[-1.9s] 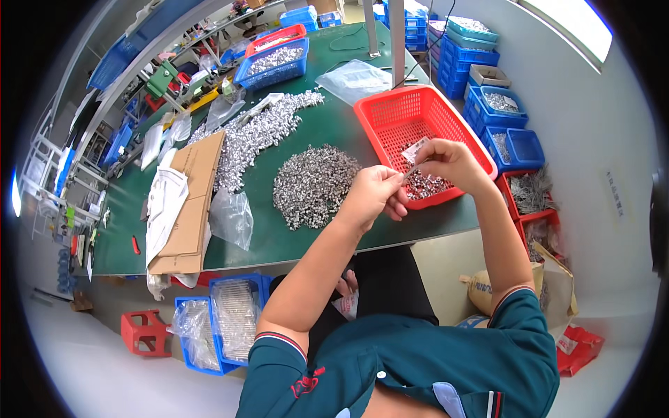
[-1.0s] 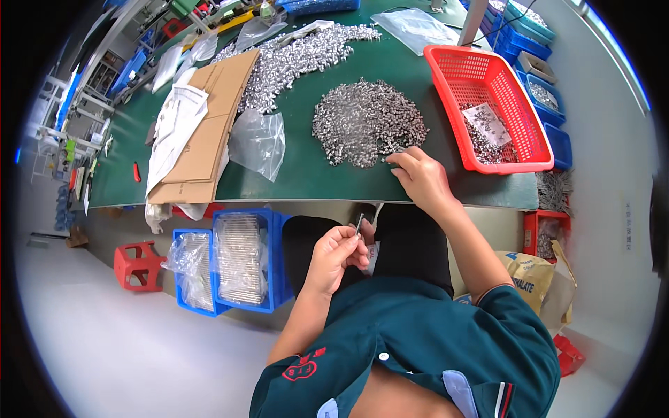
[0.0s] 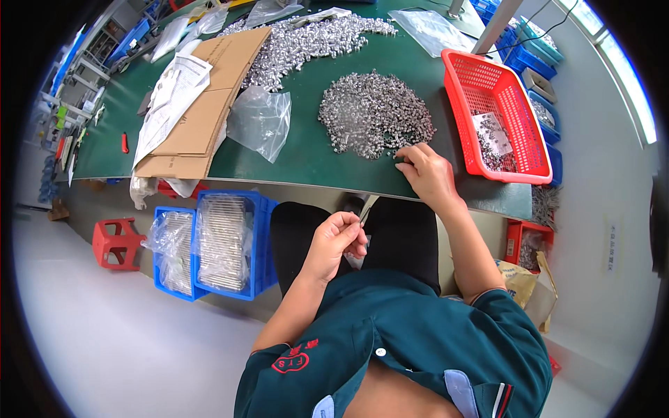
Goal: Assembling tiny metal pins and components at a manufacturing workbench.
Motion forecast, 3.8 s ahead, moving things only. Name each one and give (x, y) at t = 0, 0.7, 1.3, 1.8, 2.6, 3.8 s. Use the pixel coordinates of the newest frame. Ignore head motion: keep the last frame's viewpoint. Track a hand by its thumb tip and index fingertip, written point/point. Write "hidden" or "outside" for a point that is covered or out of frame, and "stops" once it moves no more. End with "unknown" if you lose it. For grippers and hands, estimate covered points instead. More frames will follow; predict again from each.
right hand: (402, 165)/(402, 156) (394, 163)/(396, 159) (400, 167)/(402, 163) (384, 197)/(381, 192) (374, 221)/(378, 212) (376, 206)/(372, 205)

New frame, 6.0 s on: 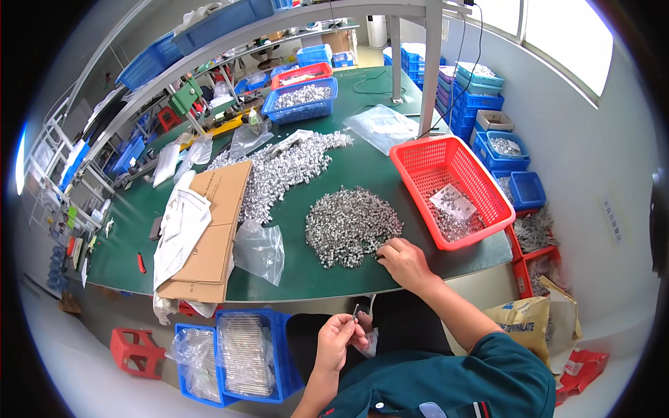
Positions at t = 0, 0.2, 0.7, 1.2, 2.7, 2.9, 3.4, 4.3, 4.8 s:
thin metal pin: (355, 311) (356, 312) (355, 312) (358, 314) (367, 315) (369, 320) (367, 315) (364, 308) (364, 315)
right hand: (383, 260)/(384, 256) (384, 261)/(386, 257) (386, 264)/(389, 260) (388, 264)/(393, 260) (378, 309)/(377, 303) (379, 314)/(376, 308) (382, 295)/(375, 285) (377, 290)/(374, 289) (372, 310)/(368, 307)

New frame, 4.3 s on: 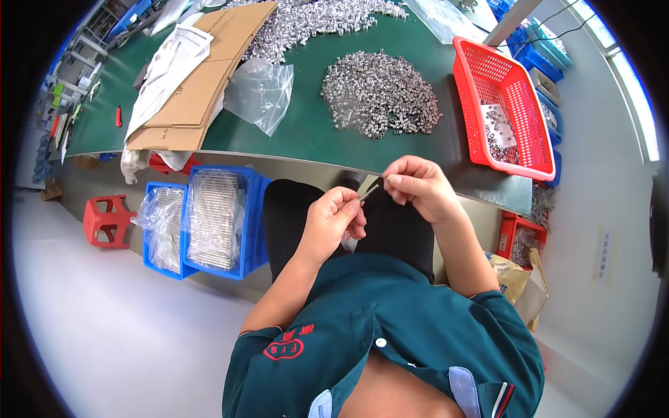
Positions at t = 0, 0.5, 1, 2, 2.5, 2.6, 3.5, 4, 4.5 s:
thin metal pin: (369, 192) (368, 200) (367, 196) (370, 193) (371, 199) (372, 199) (365, 191) (368, 199) (368, 211)
left hand: (355, 201)/(361, 205) (358, 207)/(364, 210) (355, 205)/(360, 209) (356, 203)/(361, 206) (357, 205)/(363, 208) (357, 204)/(363, 208) (354, 200)/(358, 203) (355, 205)/(360, 208) (360, 210)/(363, 219)
right hand: (394, 176)/(390, 174) (379, 197)/(376, 192) (416, 141)/(414, 133) (390, 173)/(390, 168) (379, 201)/(377, 194) (377, 205)/(375, 196) (401, 156)/(401, 153) (386, 194)/(383, 187) (383, 209)/(383, 204)

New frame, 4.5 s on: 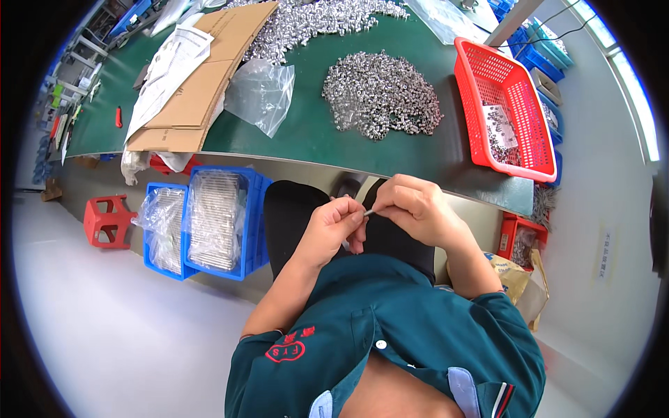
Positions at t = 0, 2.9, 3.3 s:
thin metal pin: (369, 212) (365, 200) (366, 199)
right hand: (384, 211)/(383, 206) (402, 141)/(399, 134) (412, 155)/(412, 150)

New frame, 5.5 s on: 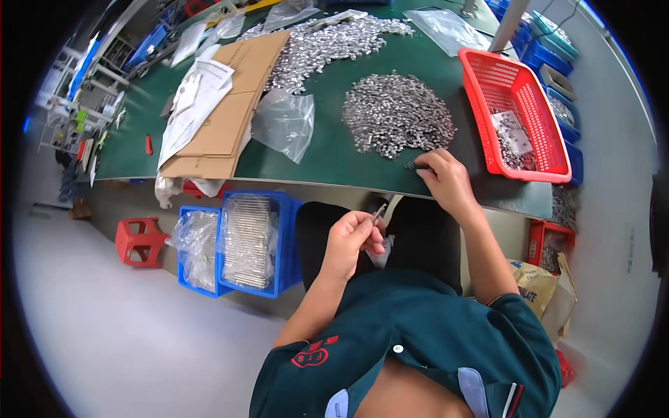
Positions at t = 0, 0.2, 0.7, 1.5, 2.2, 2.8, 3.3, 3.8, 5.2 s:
thin metal pin: (378, 212) (385, 212) (385, 209) (407, 215) (448, 205) (463, 215) (487, 212) (527, 137) (427, 150)
left hand: (371, 219)/(377, 223) (374, 219)/(380, 222) (376, 219)/(383, 221) (394, 222)/(400, 221) (432, 214)/(434, 212) (445, 214)/(445, 216) (473, 209)/(472, 213) (520, 130)/(515, 136) (425, 150)/(426, 151)
right hand: (426, 172)/(425, 162) (425, 171)/(423, 160) (424, 176)/(426, 171) (424, 208)/(423, 202) (467, 205)/(469, 195) (487, 221)/(490, 213) (502, 217)/(506, 208) (522, 146)/(522, 134) (521, 169)/(521, 163)

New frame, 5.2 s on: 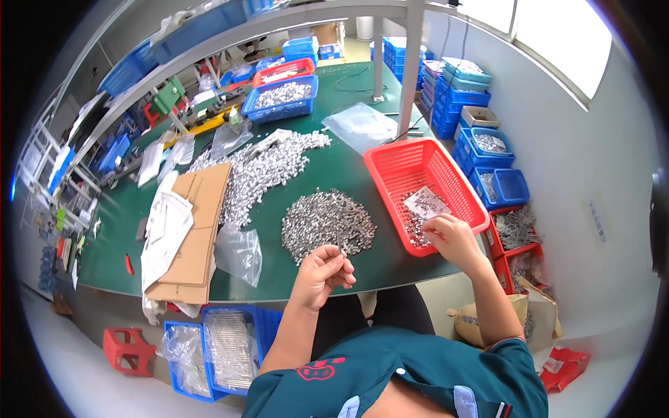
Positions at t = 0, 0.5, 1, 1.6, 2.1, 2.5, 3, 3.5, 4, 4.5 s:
thin metal pin: (342, 254) (308, 268) (310, 279) (337, 278) (348, 286) (348, 290) (336, 280) (342, 282) (347, 281) (339, 276)
tiny metal ring: (344, 266) (344, 266) (344, 266) (345, 261) (351, 280) (341, 291) (331, 284) hidden hidden hidden
tiny metal ring: (343, 265) (343, 265) (343, 265) (343, 265) (343, 265) (343, 265) (349, 266) (344, 276) (341, 284) (335, 281)
left hand: (340, 255)/(342, 255) (305, 279)/(310, 280) (305, 287)/(310, 286) (329, 286)/(333, 287) (340, 290)/(345, 292) (337, 288)/(343, 292) (328, 284)/(333, 287) (335, 284)/(340, 287) (341, 288)/(348, 288) (335, 285)/(340, 285)
right hand: (430, 234)/(429, 229) (373, 259)/(371, 251) (351, 273)/(350, 264) (354, 262)/(353, 257) (358, 280)/(357, 276) (356, 285)/(354, 279) (357, 266)/(356, 262) (351, 276)/(349, 273) (350, 284)/(349, 277) (365, 254)/(362, 247)

